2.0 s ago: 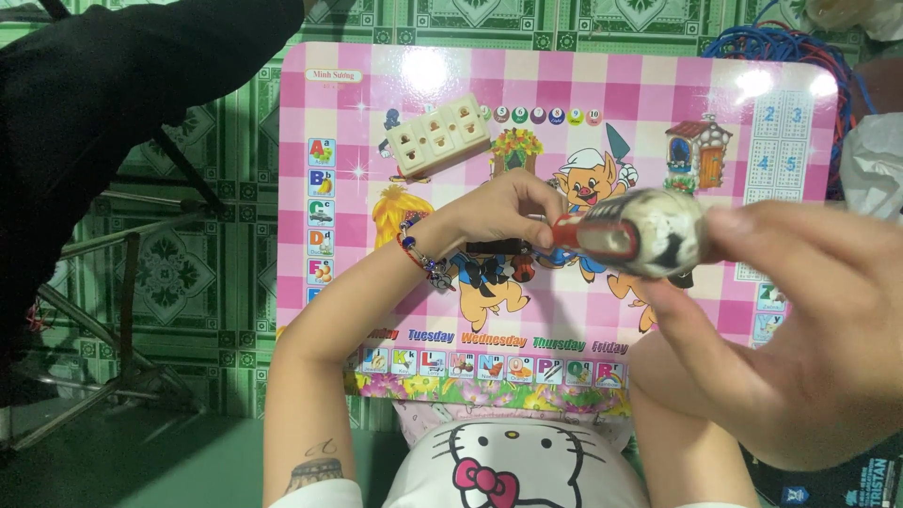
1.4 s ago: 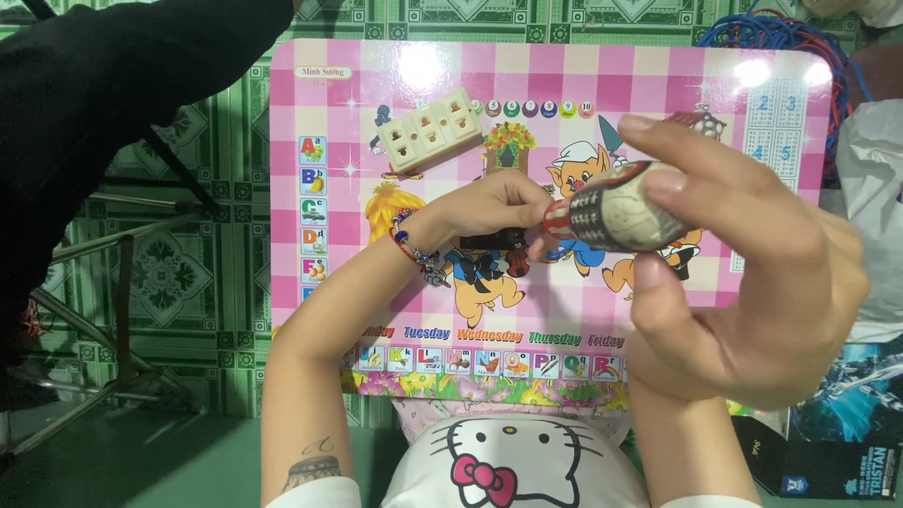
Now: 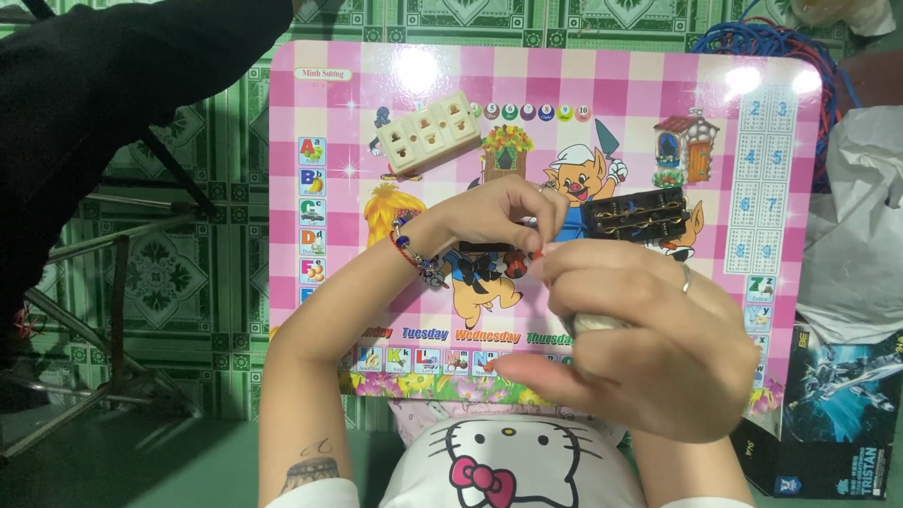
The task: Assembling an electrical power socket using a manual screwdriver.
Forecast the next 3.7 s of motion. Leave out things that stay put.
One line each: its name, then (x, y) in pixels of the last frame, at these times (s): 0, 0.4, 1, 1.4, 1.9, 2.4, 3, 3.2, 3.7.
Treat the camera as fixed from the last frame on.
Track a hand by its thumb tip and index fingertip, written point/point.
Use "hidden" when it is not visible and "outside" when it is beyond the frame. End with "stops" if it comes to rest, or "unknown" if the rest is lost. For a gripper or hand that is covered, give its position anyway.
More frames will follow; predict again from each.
screwdriver with red, black and white handle: (581, 313) (603, 270) (591, 266) (539, 292) (585, 250) (629, 275) (599, 258) (581, 256) (619, 242)
left hand: (540, 253)/(537, 251) (555, 245)/(552, 266) (538, 257)/(549, 247) (552, 233)/(554, 254) (536, 177)/(560, 237) (534, 177)/(566, 240) (535, 177)/(559, 241) (537, 177)/(560, 238) (537, 175)/(575, 214)
right hand: (500, 361)/(601, 375) (699, 445)/(722, 392) (605, 336)/(638, 309) (492, 419)/(517, 390) (636, 351)/(687, 281) (740, 316)/(782, 303) (659, 243)/(726, 250) (621, 239)/(689, 246) (575, 209)/(625, 224)

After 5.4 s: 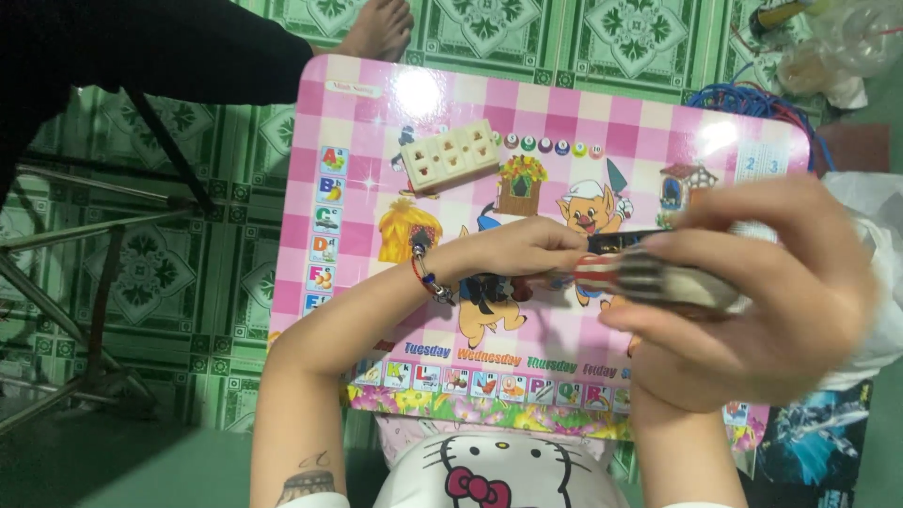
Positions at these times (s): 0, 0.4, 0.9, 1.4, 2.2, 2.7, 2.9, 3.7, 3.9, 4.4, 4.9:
screwdriver with red, black and white handle: (628, 275) (639, 291) (586, 320) (626, 317) (626, 328) (623, 318) (631, 286) (598, 292) (589, 318) (590, 323) (589, 299)
left hand: (580, 263)/(555, 278) (570, 275)/(560, 269) (561, 287)/(561, 285) (571, 275)/(538, 284) (567, 289)/(532, 297) (557, 282)/(541, 290) (562, 264)/(565, 280) (577, 345)/(610, 238) (562, 335)/(592, 268) (556, 329)/(606, 280) (559, 309)/(591, 264)
right hand: (590, 320)/(647, 248) (625, 338)/(712, 270) (613, 466)/(630, 428) (628, 377)/(684, 303) (647, 406)/(669, 370) (623, 374)/(694, 323) (667, 329)/(666, 302) (572, 335)/(620, 297) (591, 378)/(604, 293) (607, 402)/(624, 328) (591, 366)/(619, 346)

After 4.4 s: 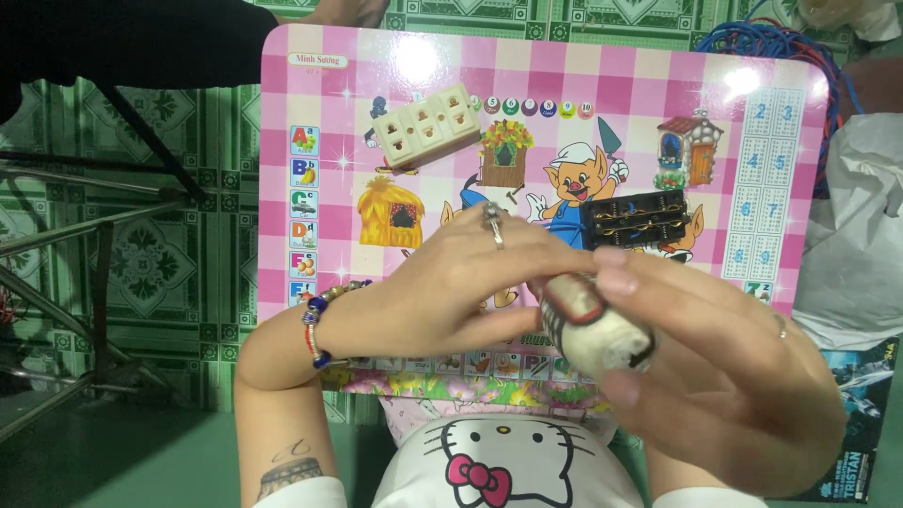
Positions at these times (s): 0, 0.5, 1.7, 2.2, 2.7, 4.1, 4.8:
screwdriver with red, black and white handle: (574, 309) (570, 285) (566, 286) (573, 295) (556, 286) (583, 293) (631, 266)
left hand: (538, 316)/(590, 261) (540, 295)/(573, 244) (530, 300)/(578, 232) (534, 299)/(568, 247) (565, 288)/(581, 222) (563, 292)/(572, 252) (579, 292)/(595, 228)
right hand: (596, 394)/(609, 317) (575, 359)/(602, 338) (552, 353)/(583, 325) (569, 338)/(603, 356) (539, 321)/(603, 310) (636, 275)/(669, 228) (611, 308)/(684, 214)

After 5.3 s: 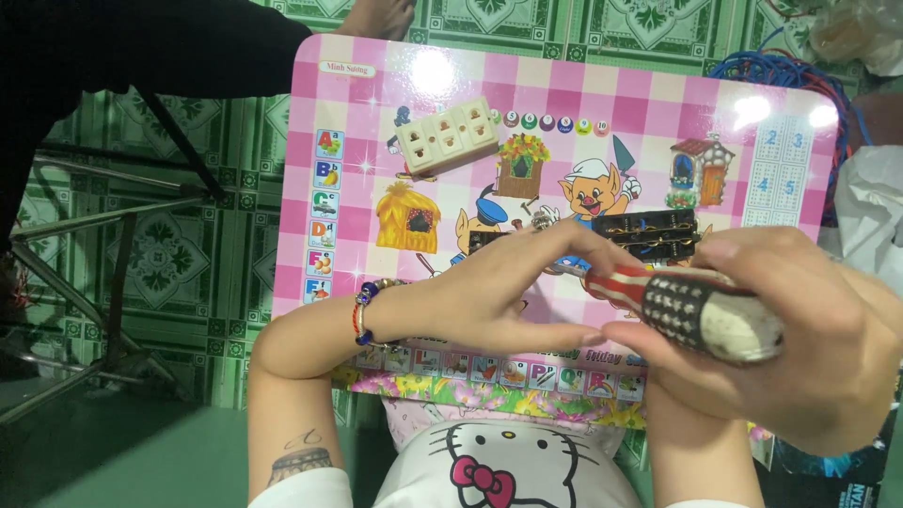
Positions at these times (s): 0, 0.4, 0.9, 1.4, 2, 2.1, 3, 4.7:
screwdriver with red, black and white handle: (656, 299) (608, 303) (610, 310) (588, 324) (622, 258) (595, 246) (614, 293) (747, 243)
left hand: (591, 333)/(604, 273) (580, 311)/(593, 273) (561, 329)/(636, 269) (565, 300)/(584, 275) (575, 285)/(608, 241) (579, 280)/(584, 240) (597, 296)/(605, 257) (536, 244)/(540, 223)
right hand: (615, 334)/(706, 271) (566, 367)/(593, 322) (608, 387)/(629, 354) (517, 362)/(558, 338) (709, 281)/(764, 165) (697, 299)/(728, 177) (612, 402)/(703, 318) (818, 247)/(802, 206)

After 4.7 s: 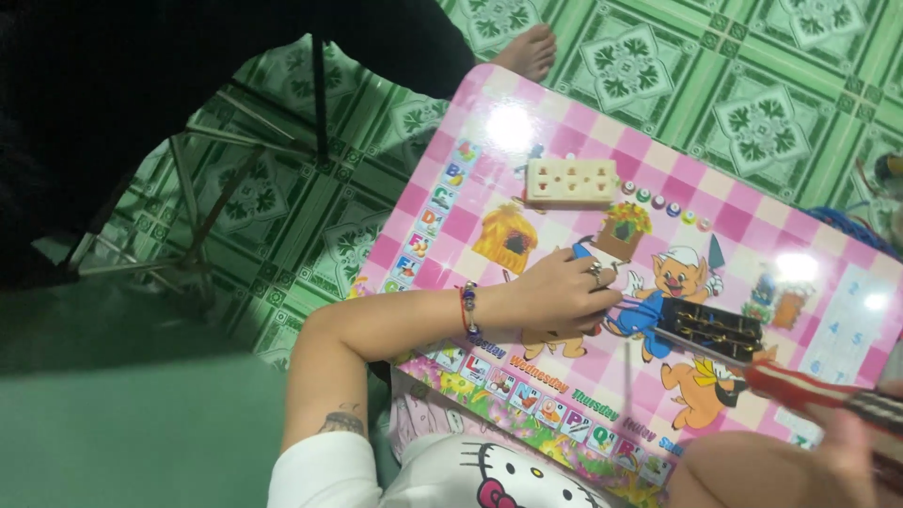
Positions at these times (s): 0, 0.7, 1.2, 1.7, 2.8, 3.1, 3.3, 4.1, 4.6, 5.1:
screwdriver with red, black and white handle: (783, 385) hidden hidden (762, 378) (719, 325) (672, 339) (674, 337) (707, 326) (679, 367) (704, 368)
left hand: (598, 314)/(610, 296) (585, 303)/(615, 288) (594, 300)/(607, 287) (562, 321)/(590, 295) (561, 324)/(586, 288) (561, 320)/(589, 291) (560, 315)/(587, 292) (581, 309)/(600, 286) (580, 314)/(614, 273) (579, 310)/(596, 281)

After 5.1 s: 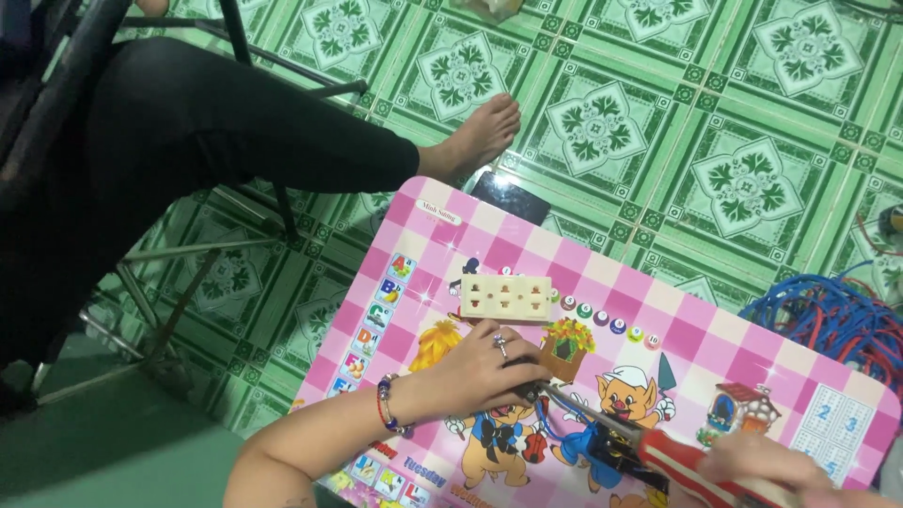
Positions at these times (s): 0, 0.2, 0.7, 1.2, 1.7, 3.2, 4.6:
screwdriver with red, black and white handle: (670, 457) (670, 450) (670, 445) (628, 434) (618, 494) (653, 455) (662, 460)
left hand: (529, 404)/(547, 373) (529, 403)/(547, 373) (531, 402)/(548, 369) (527, 399)/(546, 368) (529, 401)/(547, 375) (529, 408)/(546, 381) (571, 401)/(588, 374)
right hand: (753, 487)/(733, 461) (789, 477)/(758, 463) (756, 500)/(779, 454) (625, 431)/(718, 476) outside (666, 469)/(692, 467) outside

